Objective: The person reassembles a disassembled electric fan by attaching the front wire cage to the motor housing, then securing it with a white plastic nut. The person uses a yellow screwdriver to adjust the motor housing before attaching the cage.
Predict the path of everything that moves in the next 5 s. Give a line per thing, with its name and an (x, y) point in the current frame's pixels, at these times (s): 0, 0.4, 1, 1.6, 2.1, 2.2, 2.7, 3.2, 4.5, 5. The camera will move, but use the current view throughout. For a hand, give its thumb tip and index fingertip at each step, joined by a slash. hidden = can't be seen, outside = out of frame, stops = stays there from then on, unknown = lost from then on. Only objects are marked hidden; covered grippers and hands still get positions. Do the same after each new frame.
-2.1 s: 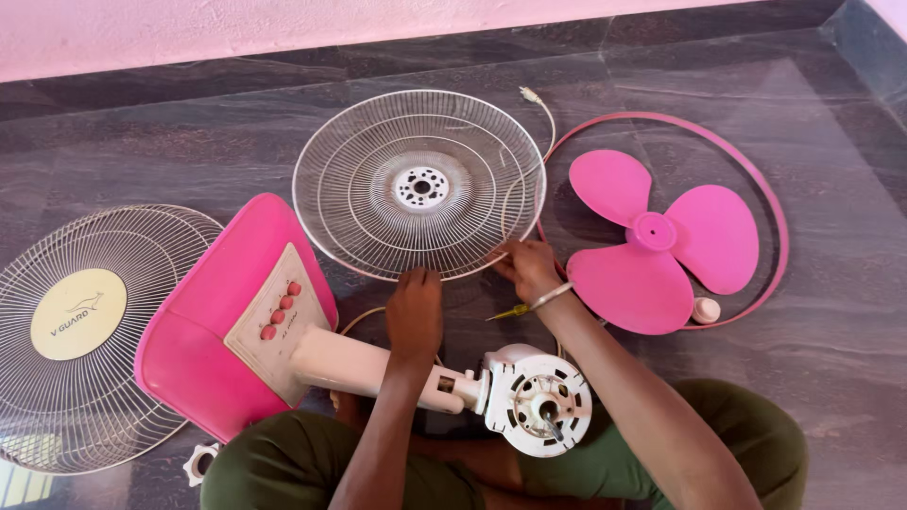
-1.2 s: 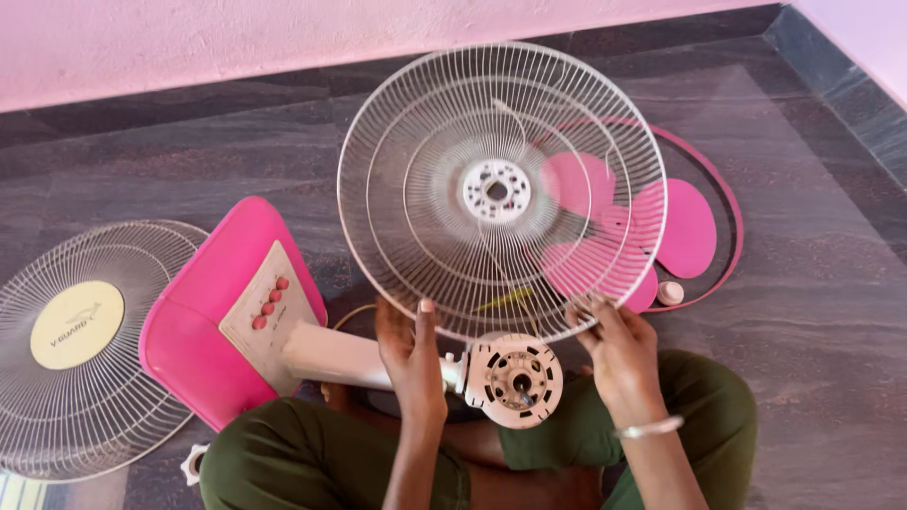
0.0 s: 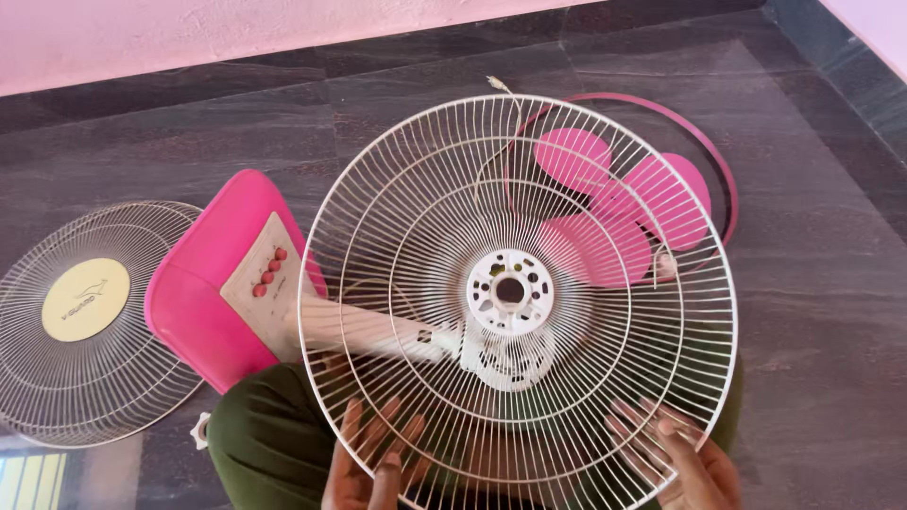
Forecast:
white wire rear fan cage: (510, 292) (509, 323) (557, 285) (551, 282) (531, 272) (527, 267) (526, 270) (507, 269) (510, 261) (511, 272)
fan body with pink base and white motor housing: (298, 320) (298, 320) (299, 322) (307, 309) (308, 304) (310, 302) (306, 295) (309, 294) (298, 300) (298, 300)
left hand: (382, 453)/(349, 400) (380, 466)/(349, 424) (455, 378)/(429, 331) (482, 344)/(460, 303) (479, 320)/(458, 283) (478, 318)/(457, 283) (478, 312)/(459, 278) (424, 263)/(412, 227) (511, 259)/(513, 258) (501, 260)/(507, 260)
right hand: (666, 422)/(660, 406) (662, 467)/(659, 429) (691, 455)/(686, 414) (689, 449)/(684, 409) (664, 414)/(658, 381) (659, 408)/(652, 375) (660, 411)/(656, 374) (631, 396)/(626, 365) (612, 395)/(615, 361) (619, 406)/(617, 373)

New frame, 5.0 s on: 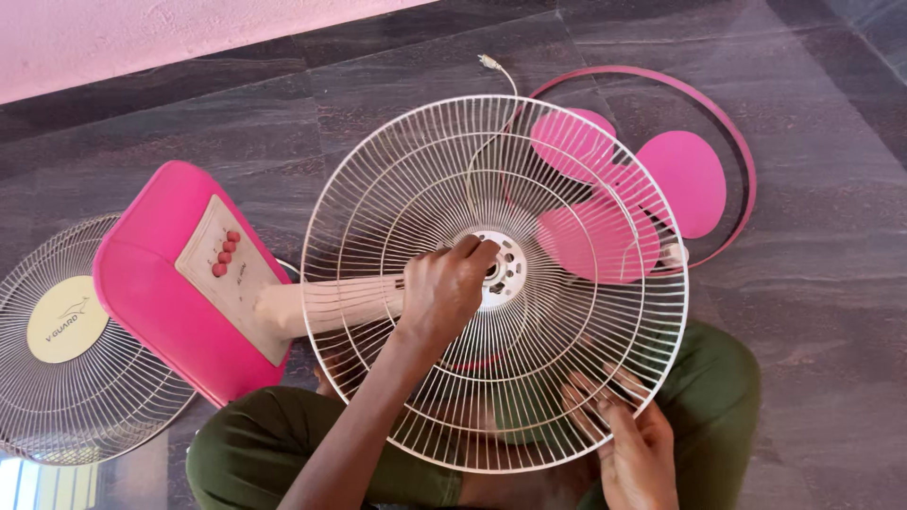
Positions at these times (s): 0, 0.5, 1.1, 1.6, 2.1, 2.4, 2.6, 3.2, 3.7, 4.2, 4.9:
left hand: (477, 260)/(483, 260) (487, 253)/(484, 245) (475, 273)/(468, 229) (487, 288)/(457, 236) (484, 294)/(460, 240) (484, 293)/(458, 242) (473, 282)/(466, 242) (484, 278)/(475, 250) (481, 274)/(474, 247) (490, 276)/(477, 251) (485, 271)/(479, 246)
right hand: (609, 403)/(606, 369) (600, 395)/(605, 377) (514, 309)/(533, 254) (503, 288)/(497, 242) (494, 297)/(495, 247) (494, 284)/(493, 249) (493, 280)/(494, 257) (492, 258)/(483, 241) (491, 261)/(481, 254) (499, 272)/(491, 248) (497, 272)/(492, 256)

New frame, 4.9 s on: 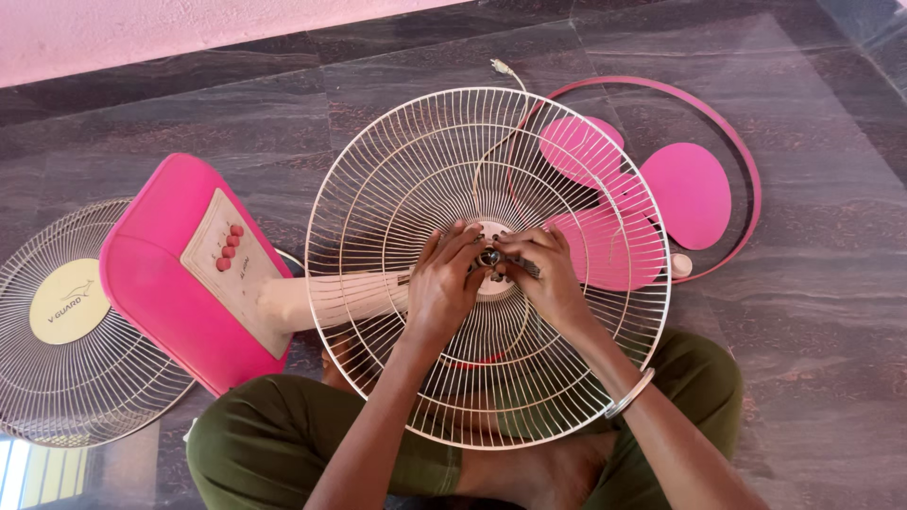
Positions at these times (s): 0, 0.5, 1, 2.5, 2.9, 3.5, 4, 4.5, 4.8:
left hand: (487, 269)/(482, 244) (487, 269)/(483, 246) (487, 274)/(482, 243) (661, 300)/(662, 263) (690, 262)/(699, 252) (681, 255)/(681, 254) (681, 256)/(676, 250) (710, 258)/(703, 252) (736, 262)/(734, 250)
right hand: (498, 271)/(495, 255) (500, 272)/(496, 256) (502, 273)/(495, 250) (670, 286)/(673, 250) (708, 262)/(713, 243) (684, 252)/(690, 236) (678, 248)/(681, 235) (708, 254)/(710, 240) (745, 265)/(750, 239)

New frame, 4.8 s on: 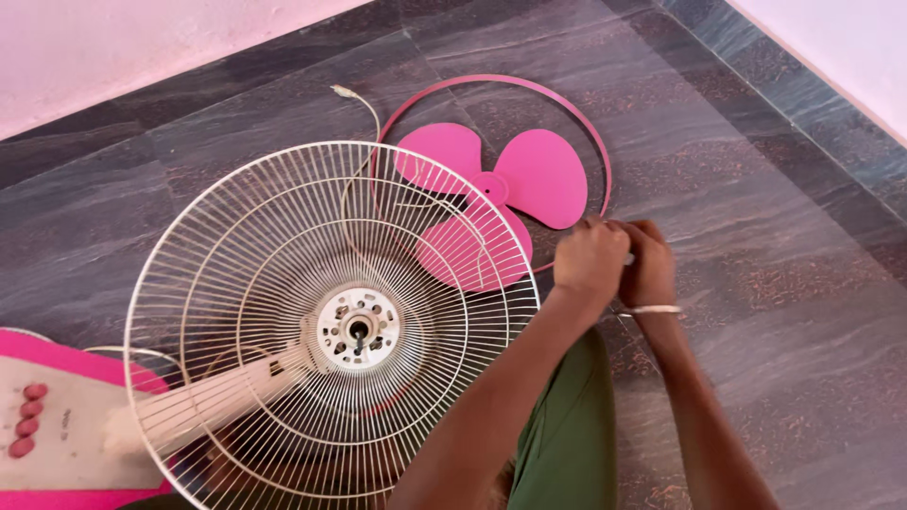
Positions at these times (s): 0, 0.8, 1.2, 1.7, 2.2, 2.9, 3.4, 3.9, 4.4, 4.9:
small white blade cap knob: hidden (563, 249) (488, 287) (410, 325) (372, 350) (361, 356) (365, 363) (394, 337) (386, 325) (382, 321)
left hand: (604, 246)/(600, 234) (556, 271)/(566, 263) (476, 304)/(483, 289) (396, 354)/(397, 319) (362, 367)/(360, 349) (353, 377)/(349, 359) (376, 367)/(359, 343) (379, 347)/(370, 331) (372, 338)/(362, 324) (371, 336)/(362, 324)
right hand: (612, 247)/(610, 223) (568, 277)/(574, 237) (496, 305)/(496, 270) (424, 345)/(418, 304) (383, 373)/(374, 327) (371, 381)/(359, 336) (378, 386)/(368, 340) (409, 344)/(402, 318) (407, 325)/(390, 307) (394, 324)/(387, 299)

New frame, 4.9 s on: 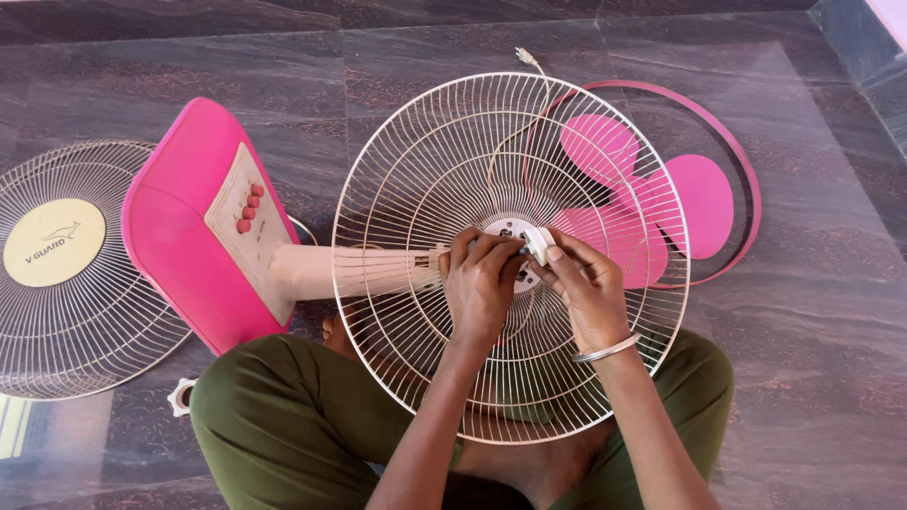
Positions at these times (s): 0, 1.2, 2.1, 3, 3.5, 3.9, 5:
small white blade cap knob: (540, 245) (529, 243) (525, 246) (549, 239) (567, 245) (563, 246) (692, 255)
left hand: (522, 255)/(519, 242) (517, 258)/(514, 241) (517, 261)/(515, 243) (516, 266)/(510, 236) (514, 272)/(510, 243) (525, 266)/(518, 241) (527, 264)/(518, 241)
right hand: (553, 251)/(546, 230) (530, 265)/(541, 226) (526, 272)/(534, 231) (543, 255)/(561, 221) (584, 251)/(577, 228) (582, 253)/(577, 223) (693, 263)/(707, 243)

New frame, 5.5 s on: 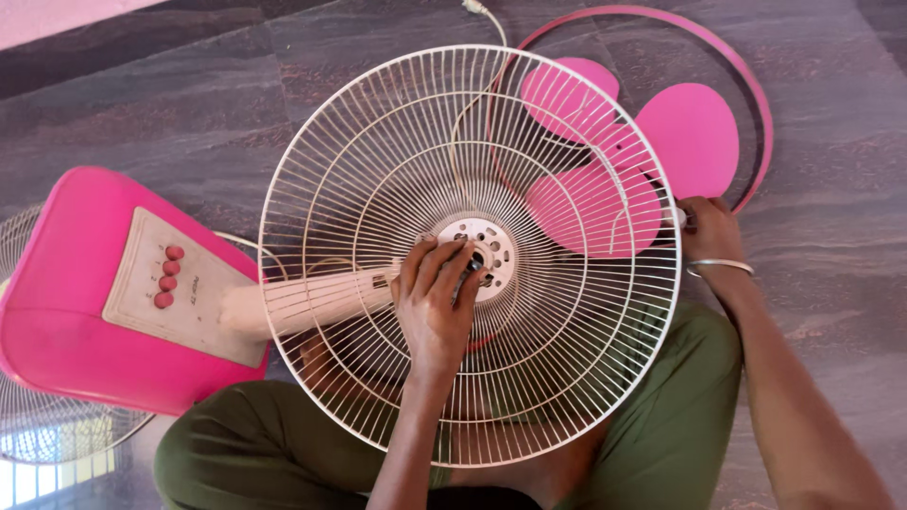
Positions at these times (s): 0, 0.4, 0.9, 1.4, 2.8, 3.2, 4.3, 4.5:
white wire rear fan cage: (473, 259) (481, 260) (473, 257) (475, 256) (441, 282) (437, 288) (463, 269) (463, 269)
small white blade cap knob: (679, 217) (659, 224) stops
white star-shaped plastic ring nut: (181, 440) (181, 440) (181, 440) (181, 440) (179, 430) (197, 420) (412, 341) (472, 298)
left hand: (483, 273)/(468, 249) (479, 277)/(464, 254) (458, 284)/(442, 260) (449, 292)/(443, 268) (172, 453)/(120, 443) (190, 437)/(149, 429) (387, 388)/(344, 351) (454, 335)/(424, 296)
right hand: (670, 222)/(679, 204) (715, 224)/(730, 204) (477, 299)/(485, 260) (462, 284)/(461, 267) (292, 376)/(240, 346) (282, 392)/(257, 368) (412, 384)/(401, 337) (474, 346)/(475, 294)

